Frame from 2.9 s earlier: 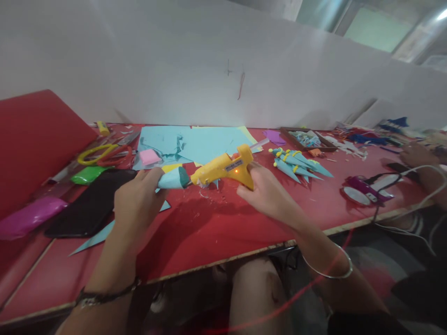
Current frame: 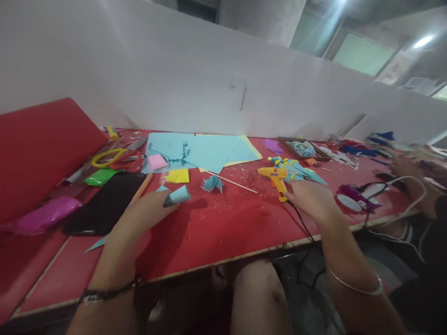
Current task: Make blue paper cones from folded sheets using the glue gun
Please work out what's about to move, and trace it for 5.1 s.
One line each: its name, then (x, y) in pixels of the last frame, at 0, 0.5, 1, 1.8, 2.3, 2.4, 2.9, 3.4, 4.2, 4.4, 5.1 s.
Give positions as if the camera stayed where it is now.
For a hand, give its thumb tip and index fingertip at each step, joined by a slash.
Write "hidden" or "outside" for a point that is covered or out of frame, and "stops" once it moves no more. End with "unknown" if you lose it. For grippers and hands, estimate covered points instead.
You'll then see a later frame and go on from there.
blue paper cone: (177, 196) (187, 202) (191, 199) (188, 200) (192, 203) (191, 203) (188, 199) (189, 197) (191, 193) (191, 192) (189, 196)
blue folded paper swirl: (212, 184) (211, 184) (209, 178) (192, 192) (196, 194) (195, 194) (192, 192) (192, 190) (195, 188) (195, 185) (193, 191)
left hand: (177, 201)/(171, 205) (182, 210)/(178, 210) (200, 202)/(191, 168) (205, 197)/(204, 184) (210, 208)/(207, 179) (207, 205)/(207, 183) (200, 197)/(198, 188) (199, 195)/(197, 173) (201, 196)/(202, 170) (200, 196)/(200, 169) (200, 198)/(202, 186)
right hand: (281, 188)/(284, 191) (213, 176)/(208, 177) (215, 172)/(215, 171) (198, 187)/(196, 190) (198, 188)/(196, 190) (199, 188)/(195, 190) (198, 188)/(193, 177) (184, 204)/(181, 185) (197, 194)/(187, 186) (199, 192)/(185, 183) (200, 192)/(186, 191)

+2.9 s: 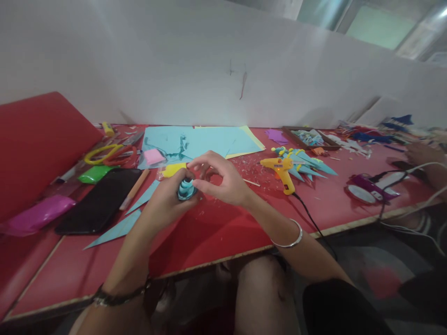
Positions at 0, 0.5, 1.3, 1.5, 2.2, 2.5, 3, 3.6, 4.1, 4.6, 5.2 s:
blue folded paper swirl: (186, 188) (187, 185) (191, 183) (191, 180) (188, 186) (188, 190) (188, 186) (193, 185) (192, 185) (193, 184) (196, 179)
left hand: (196, 193)/(195, 183) (196, 191)/(193, 167) (198, 192)/(198, 163) (197, 191)/(196, 163) (197, 194)/(199, 181) (194, 195)/(196, 189) (192, 192)/(192, 182) (189, 195)/(192, 158) (194, 194)/(193, 159) (197, 191)/(194, 164) (194, 185)/(196, 170)
right hand: (191, 183)/(186, 171) (178, 201)/(174, 180) (192, 190)/(180, 182) (194, 187)/(178, 178) (196, 187)/(180, 187) (197, 188)/(180, 194) (184, 199)/(175, 181) (183, 195)/(179, 186) (185, 193)/(181, 186) (188, 187)/(176, 184) (189, 187)/(182, 179)

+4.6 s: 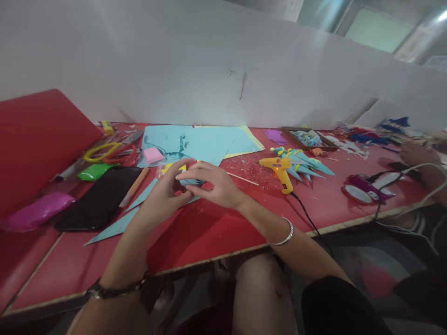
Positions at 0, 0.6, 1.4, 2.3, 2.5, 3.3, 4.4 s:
blue paper cone: (187, 189) (189, 195) (189, 195) (185, 175) (184, 174) (185, 176) (186, 179)
blue folded paper swirl: (192, 181) (195, 177) (205, 166) (208, 163) (203, 166) stops
left hand: (196, 188)/(193, 162) (193, 183)/(195, 169) (199, 198)/(190, 182) (190, 183)/(188, 172) (189, 182)/(187, 171) (192, 181)/(189, 171) (191, 184)/(183, 156)
right hand: (188, 185)/(175, 182) (189, 185)/(182, 177) (199, 170)/(194, 164) (203, 164)/(198, 156) (201, 166)/(195, 161) (200, 172)/(196, 165) (195, 175)/(195, 166)

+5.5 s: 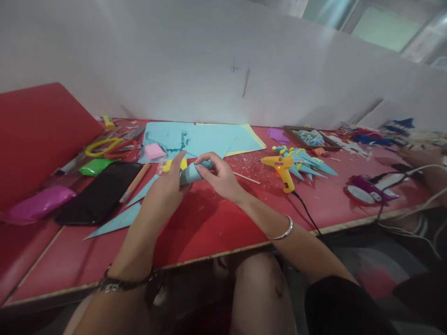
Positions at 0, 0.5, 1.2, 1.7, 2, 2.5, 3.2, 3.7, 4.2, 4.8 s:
blue folded paper swirl: (205, 167) (205, 169) (198, 167) (197, 169) (200, 170) (203, 171) (203, 171) (201, 171) (190, 166) (178, 159)
left hand: (188, 182)/(183, 154) (191, 183)/(184, 156) (191, 180)/(183, 158) (191, 180)/(185, 160) (189, 183)/(185, 160) (201, 185)/(190, 185) (199, 182)/(194, 165) (197, 181)/(188, 158) unknown
right hand: (197, 167)/(196, 165) (197, 168)/(198, 169) (192, 173)/(191, 164) (193, 172)/(191, 167) (193, 172)/(194, 168) (196, 172)/(196, 170) (197, 174)/(197, 173) (197, 174)/(193, 173) (187, 184)/(185, 158) (190, 183)/(184, 163)

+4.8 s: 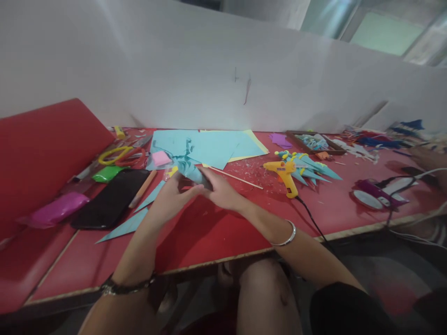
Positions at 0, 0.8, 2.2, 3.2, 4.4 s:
blue paper cone: (198, 177) (207, 179) (202, 172) (193, 177) (196, 195)
blue folded paper swirl: (184, 166) (191, 175) (193, 164) (183, 160) (198, 189)
left hand: (203, 183)/(198, 176) (195, 178)/(193, 171) (193, 176)/(196, 175) (180, 170)/(182, 171) (207, 193)/(209, 188)
right hand: (195, 188)/(189, 169) (202, 184)/(202, 183) (199, 176)/(193, 170) (195, 192)/(201, 199) (201, 195)/(197, 193)

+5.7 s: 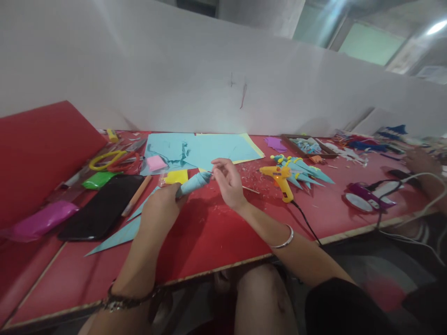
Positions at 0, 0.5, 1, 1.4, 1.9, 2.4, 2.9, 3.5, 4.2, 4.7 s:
left hand: (186, 194)/(180, 200) (186, 191)/(181, 195) (188, 191)/(182, 194) (191, 194)/(185, 197) (192, 195)/(185, 196) (192, 195)/(185, 195) (193, 194)/(184, 193) (194, 195)/(186, 194) (194, 195)/(186, 193) (196, 194)/(189, 198)
right hand: (216, 169)/(211, 165) (204, 175)/(203, 177) (204, 177)/(204, 180) (204, 178)/(205, 182) (200, 183)/(202, 188) (200, 184)/(204, 189) (199, 182)/(201, 185) (199, 185)/(200, 190) (200, 188)/(202, 192) (199, 184)/(198, 189)

